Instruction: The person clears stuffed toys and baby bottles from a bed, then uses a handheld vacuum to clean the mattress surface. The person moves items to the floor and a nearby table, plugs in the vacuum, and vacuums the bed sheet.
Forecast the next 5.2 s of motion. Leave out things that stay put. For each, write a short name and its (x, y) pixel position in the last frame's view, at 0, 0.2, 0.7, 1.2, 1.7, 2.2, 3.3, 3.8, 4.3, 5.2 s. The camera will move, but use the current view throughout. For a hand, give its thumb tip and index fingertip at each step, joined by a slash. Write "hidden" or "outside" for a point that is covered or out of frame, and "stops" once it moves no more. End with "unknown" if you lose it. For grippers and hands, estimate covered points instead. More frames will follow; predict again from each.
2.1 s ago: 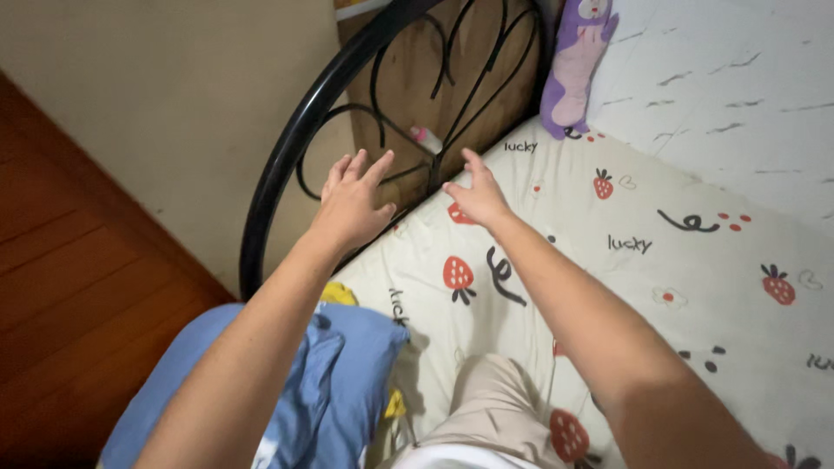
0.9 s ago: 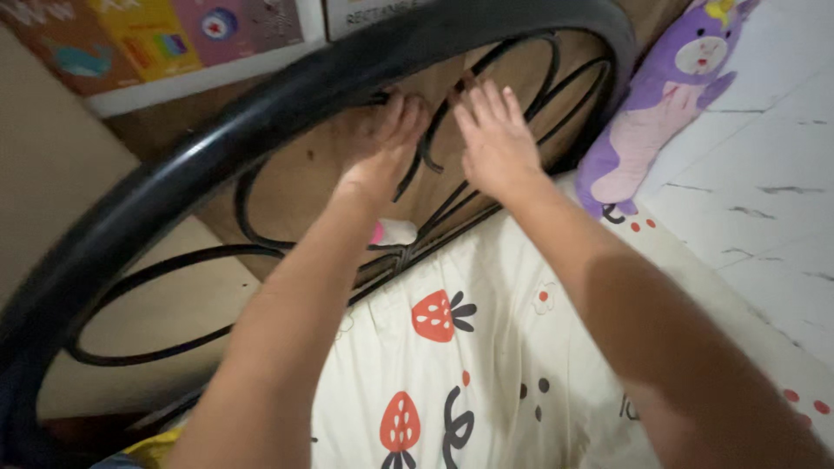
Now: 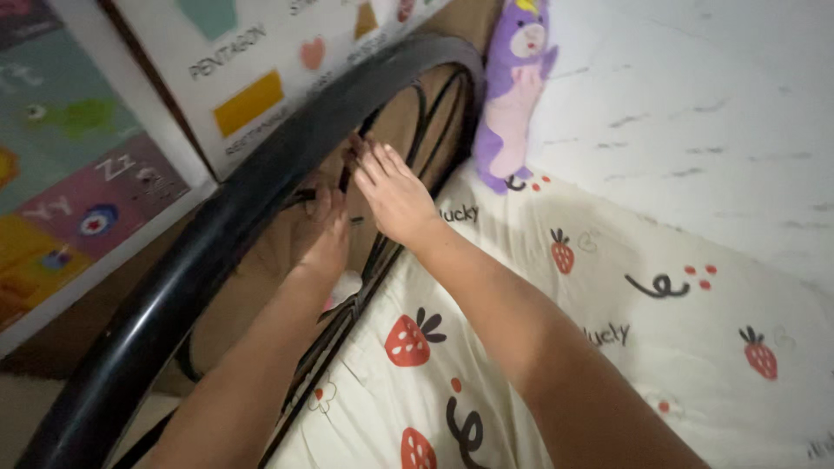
purple unicorn plush toy: (513, 94) (513, 94) (513, 94) (513, 94) (574, 183) (581, 169) (479, 243) (274, 419) outside outside
baby bottle with pink cap: (344, 287) (344, 287) (344, 287) (344, 287) (344, 287) (344, 287) (344, 287) (344, 287) (122, 432) outside
left hand: (334, 239)/(335, 205) (352, 231)/(346, 197) (430, 252)/(427, 251) (484, 216)/(507, 174) (490, 208)/(501, 171) (498, 215)/(488, 181) (493, 255)/(447, 204) (297, 432)/(271, 387) outside outside
right hand: (375, 199)/(359, 164) (383, 199)/(355, 160) (416, 250)/(401, 209) (513, 211)/(543, 184) (523, 198)/(547, 170) (546, 194)/(541, 188) (480, 308)/(474, 291) (334, 281)/(324, 283) (212, 438)/(185, 411) (229, 388)/(227, 377)

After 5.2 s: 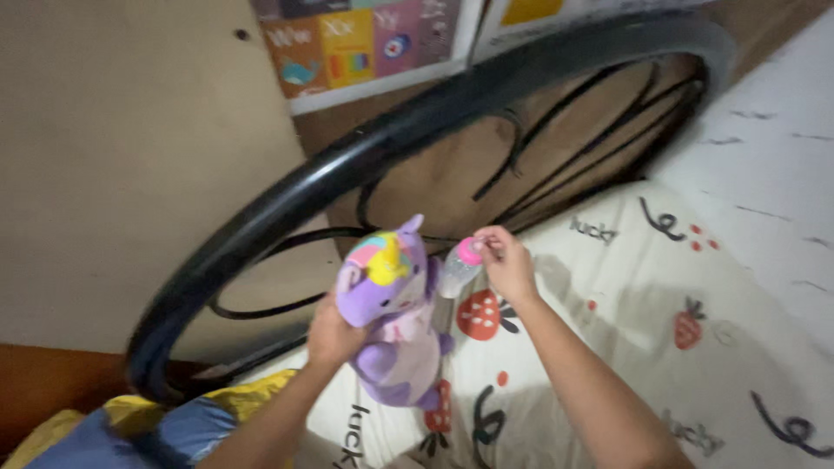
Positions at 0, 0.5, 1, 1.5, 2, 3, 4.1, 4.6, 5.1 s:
purple unicorn plush toy: (394, 319) (360, 273) (349, 234) (362, 223) (62, 307) outside stops
baby bottle with pink cap: (460, 266) (475, 242) (479, 243) (462, 232) (368, 256) (178, 332) outside outside hidden
left hand: (377, 315)/(352, 277) (343, 262)/(312, 233) (319, 207)/(285, 186) (358, 226)/(309, 203) outside (52, 416)/(21, 384) outside outside unknown
right hand: (478, 245)/(479, 236) (486, 228)/(488, 218) (478, 221)/(481, 211) (462, 205)/(466, 198) (374, 187)/(373, 184) (203, 245)/(201, 240) outside outside unknown

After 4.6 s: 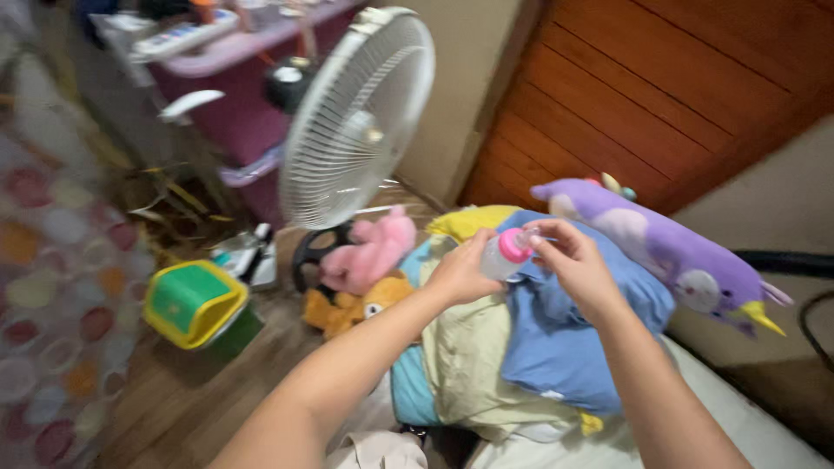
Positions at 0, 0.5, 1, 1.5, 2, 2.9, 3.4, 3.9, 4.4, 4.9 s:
baby bottle with pink cap: (504, 254) (220, 268) outside outside outside outside hidden hidden hidden hidden
left hand: (504, 285)/(494, 234) (248, 300)/(221, 250) outside outside outside outside (231, 243)/(246, 238) (365, 344)/(411, 324) (473, 338)/(516, 353) (482, 367)/(510, 390)
right hand: (534, 239)/(527, 230) (244, 240)/(241, 225) outside outside outside outside (218, 221)/(229, 215) outside outside outside

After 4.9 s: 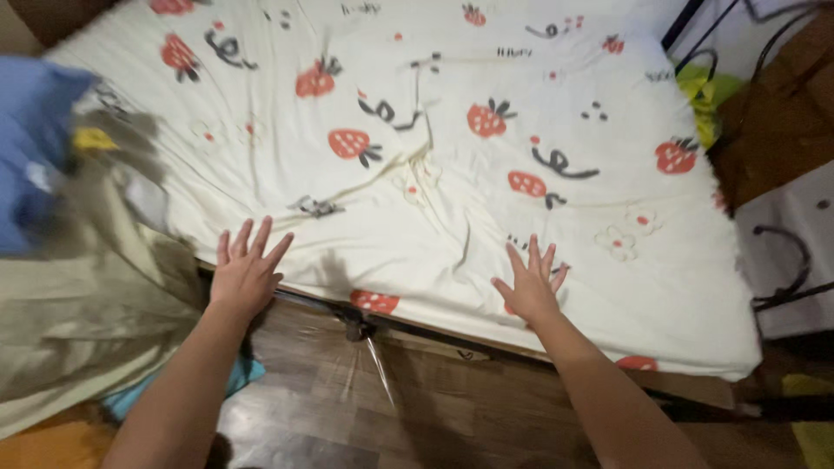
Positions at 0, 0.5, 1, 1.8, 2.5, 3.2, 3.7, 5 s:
strawberry-print bed sheet: (430, 169) (453, 210) (457, 204) (453, 201) (516, 249) stops
white handheld vacuum cleaner: hidden hidden hidden hidden hidden hidden (450, 351) (437, 433)
black power cord: hidden hidden (507, 376) (507, 376) (507, 376) (507, 376) (507, 376) outside
left hand: (277, 281)/(290, 235) (328, 276)/(332, 267) (331, 318)/(336, 309) (360, 304)/(349, 289) (439, 329)/(443, 327) (436, 346)/(438, 345) (446, 357)/(441, 356) (426, 468)/(426, 439)
right hand: (493, 284)/(508, 247) (502, 319)/(506, 317) (511, 353)/(513, 350) (519, 342)/(523, 335) (482, 400)/(492, 366) (475, 404)/(491, 372) (481, 400)/(502, 372) (444, 419)/(444, 385)

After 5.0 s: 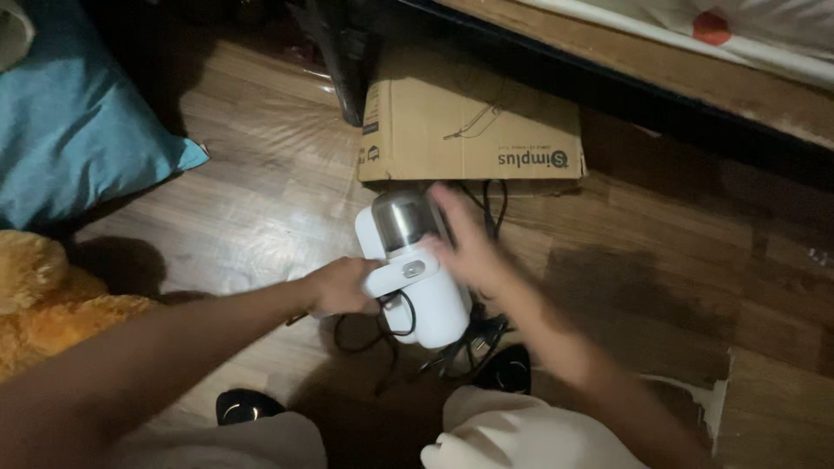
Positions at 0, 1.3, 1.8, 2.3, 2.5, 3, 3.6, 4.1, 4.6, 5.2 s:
white handheld vacuum cleaner: (414, 271) outside hidden hidden hidden hidden hidden hidden hidden hidden
black power cord: (450, 349) (391, 229) (391, 229) (385, 213) (296, 38) hidden hidden hidden hidden hidden
left hand: (375, 311)/(390, 272) outside (432, 200)/(456, 184) (370, 274)/(373, 266) (359, 239)/(357, 214) unknown
right hand: (424, 241)/(436, 187) (469, 89)/(488, 36) (460, 250)/(476, 217) (414, 221)/(406, 229) (393, 174)/(377, 185) outside unknown

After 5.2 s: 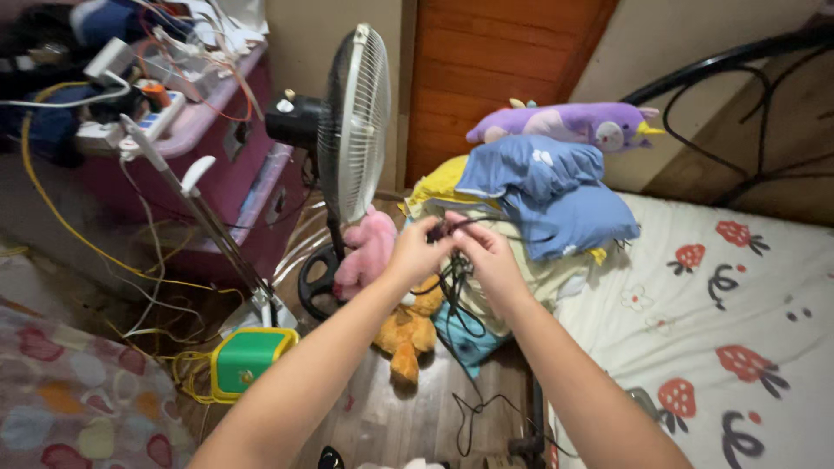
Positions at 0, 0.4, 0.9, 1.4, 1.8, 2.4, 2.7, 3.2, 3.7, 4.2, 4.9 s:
black power cord: (456, 280) (469, 287) (478, 251) (524, 282) (526, 278) (513, 284) (501, 285) (517, 299) (524, 323) (541, 303) (556, 282)
left hand: (458, 241)/(450, 234) (457, 210)/(452, 216) (376, 159)/(371, 173) (362, 146)/(355, 156) (497, 195)/(493, 194) (559, 148)/(543, 175) (529, 155)/(506, 177) (501, 286)/(511, 272) (507, 272)/(511, 249) (522, 277)/(518, 272) (451, 133)/(448, 140)
right hand: (460, 237)/(448, 222) (493, 251)/(485, 242) (598, 210)/(601, 210) (643, 225)/(647, 222) (630, 160)/(627, 153) (498, 337)/(529, 311) (527, 326)/(521, 316) (526, 259)/(524, 250) (526, 279)/(513, 287) (552, 278)/(536, 278) (640, 334)/(626, 322)

